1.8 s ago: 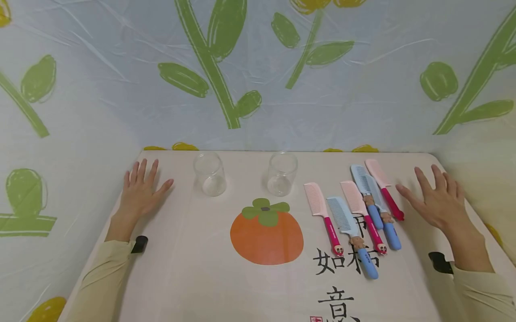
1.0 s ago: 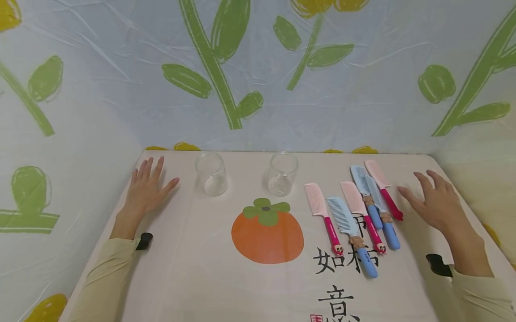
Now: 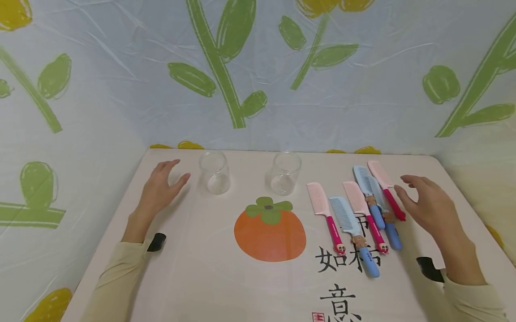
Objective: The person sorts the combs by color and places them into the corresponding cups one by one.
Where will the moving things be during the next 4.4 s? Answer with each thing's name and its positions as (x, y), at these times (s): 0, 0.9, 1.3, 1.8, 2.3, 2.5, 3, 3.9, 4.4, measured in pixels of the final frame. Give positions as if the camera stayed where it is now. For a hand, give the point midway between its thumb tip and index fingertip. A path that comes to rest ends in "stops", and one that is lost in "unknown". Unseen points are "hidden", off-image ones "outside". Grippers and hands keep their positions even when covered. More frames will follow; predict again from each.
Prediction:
pink comb with magenta handle: (327, 214) (327, 214) (327, 214) (327, 214) (327, 214) (327, 214) (325, 212) (330, 206) (329, 195)
left hand: (191, 169) (211, 172) (218, 170) stops
right hand: (407, 186) (384, 190) (368, 195) (353, 202) (341, 208) (337, 212) (335, 212) (340, 208) (337, 199)

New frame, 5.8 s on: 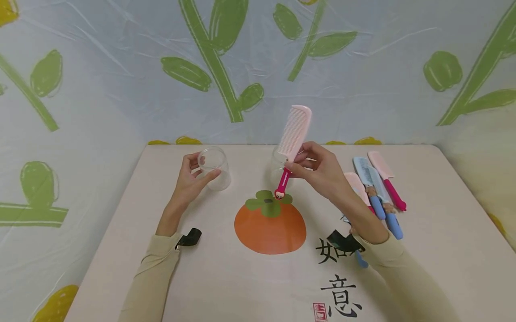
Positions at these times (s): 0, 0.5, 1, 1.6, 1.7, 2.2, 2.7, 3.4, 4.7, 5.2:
pink comb with magenta handle: (290, 154) (274, 147) (260, 141) (251, 131) (250, 128) (240, 124) (224, 130) (206, 138) (209, 152) (213, 149)
right hand: (298, 160) (282, 152) (268, 146) (257, 135) (255, 132) (244, 127) (230, 134) (216, 143) (220, 151) (230, 149)

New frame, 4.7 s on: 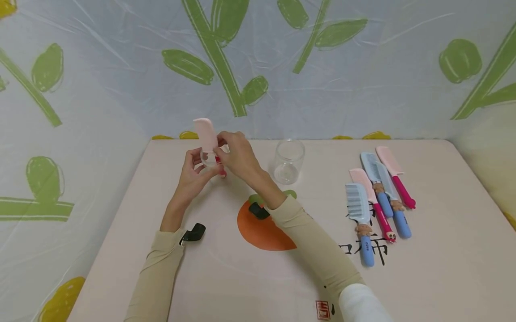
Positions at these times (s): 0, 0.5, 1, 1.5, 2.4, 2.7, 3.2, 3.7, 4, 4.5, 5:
right hand: (223, 146) (232, 145) (237, 151) (246, 157) (276, 159) (291, 158) (316, 161) (341, 167) (355, 172) (373, 183) (380, 194)

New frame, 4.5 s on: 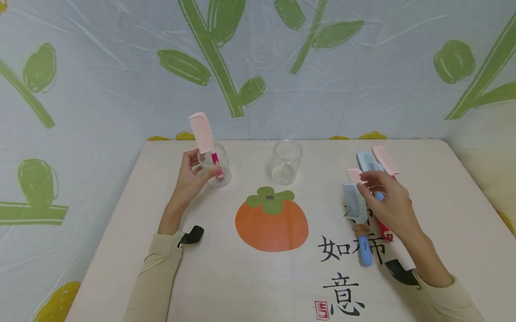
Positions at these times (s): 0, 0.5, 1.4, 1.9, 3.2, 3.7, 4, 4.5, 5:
pink comb with magenta handle: (358, 180) (358, 180) (364, 192) (356, 194) (370, 179) (359, 172) (351, 168) (337, 164) (318, 162)
right hand: (369, 183) (377, 193) (377, 201) (370, 202) (379, 181) (370, 173) (361, 171) (346, 168) (328, 165)

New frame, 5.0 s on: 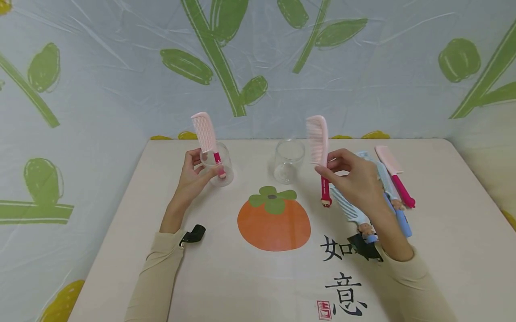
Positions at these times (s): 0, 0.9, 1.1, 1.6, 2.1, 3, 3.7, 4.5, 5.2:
pink comb with magenta handle: (322, 162) (289, 156) (283, 154) (266, 148) (254, 138) (239, 121) (224, 118) (209, 139) (205, 145)
right hand: (331, 165) (298, 161) (292, 158) (275, 152) (263, 143) (246, 126) (233, 122) (220, 138) (217, 146)

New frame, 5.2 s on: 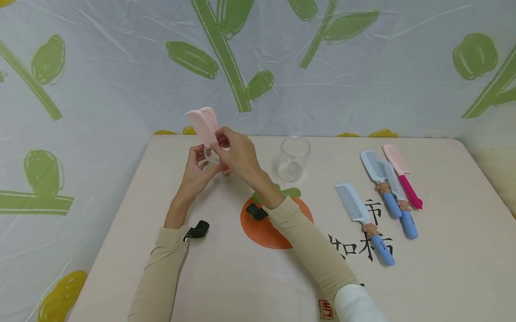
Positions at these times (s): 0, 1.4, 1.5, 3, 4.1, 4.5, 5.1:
pink comb with magenta handle: (210, 140) (214, 142) (213, 142) (217, 145) (224, 153) stops
right hand: (222, 142) (227, 142) (227, 144) (233, 141) (254, 152) (268, 150) (300, 147)

